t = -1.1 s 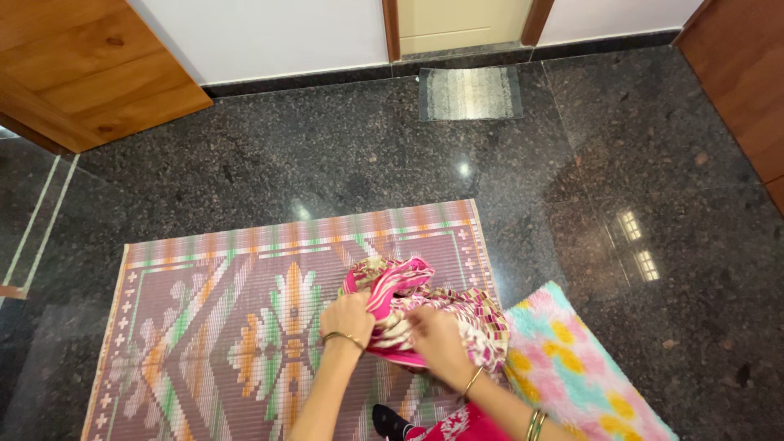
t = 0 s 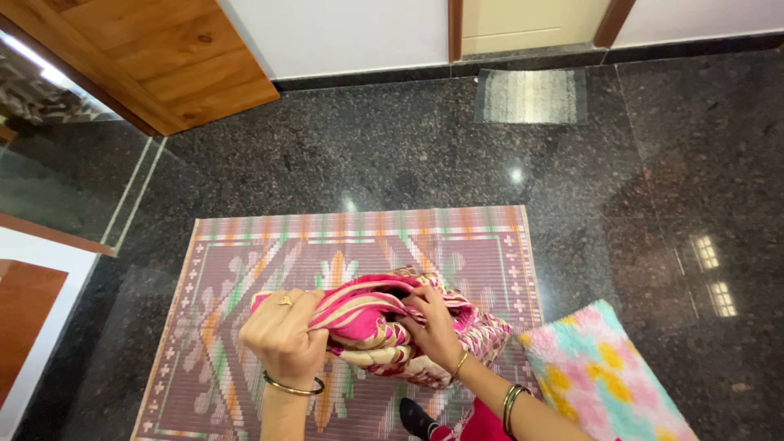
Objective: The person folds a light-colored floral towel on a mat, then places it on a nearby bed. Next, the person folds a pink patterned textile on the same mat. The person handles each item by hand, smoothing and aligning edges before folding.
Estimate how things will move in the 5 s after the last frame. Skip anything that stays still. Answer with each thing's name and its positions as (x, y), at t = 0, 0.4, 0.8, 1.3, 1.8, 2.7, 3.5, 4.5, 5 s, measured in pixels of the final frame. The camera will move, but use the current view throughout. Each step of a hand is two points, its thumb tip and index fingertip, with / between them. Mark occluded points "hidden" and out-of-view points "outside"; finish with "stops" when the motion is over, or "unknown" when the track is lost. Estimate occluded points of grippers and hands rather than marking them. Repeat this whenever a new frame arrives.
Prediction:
pink patterned textile: (386, 328) (378, 328) (381, 324) (367, 335) (378, 327) (416, 314) (355, 297) (423, 338) (429, 312)
left hand: (307, 310)/(318, 295) (310, 311)/(316, 297) (312, 312)/(320, 298) (270, 336)/(279, 318) (245, 319)/(256, 298) (338, 262)/(344, 233) (241, 278)/(213, 252) (407, 294)/(402, 287) (387, 305)/(376, 299)
right hand: (404, 319)/(406, 302) (413, 306)/(417, 294) (404, 304)/(404, 293) (419, 289)/(413, 272) (441, 277)/(435, 292) (441, 300)/(421, 262) (426, 292)/(429, 261) (420, 301)/(408, 273) (514, 259)/(508, 251)

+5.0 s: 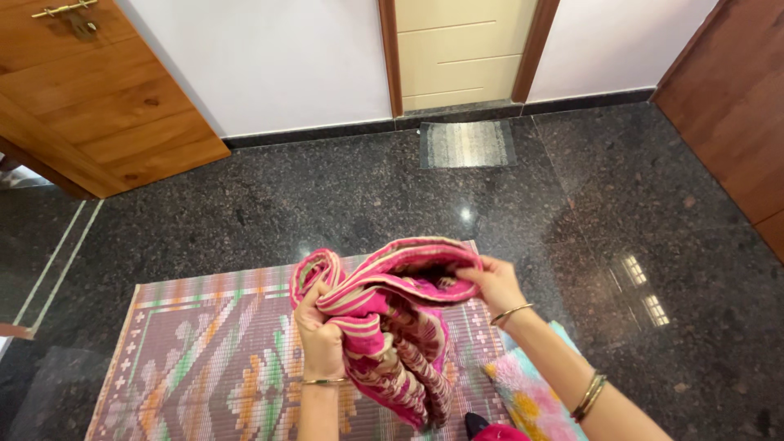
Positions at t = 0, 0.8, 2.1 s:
pink patterned textile: (390, 321) (373, 343) (444, 326)
left hand: (351, 314)/(342, 307) (313, 334)/(308, 319) (438, 316)/(438, 326)
right hand: (462, 271)/(456, 265) (485, 308)/(481, 289) (427, 347)/(424, 327)

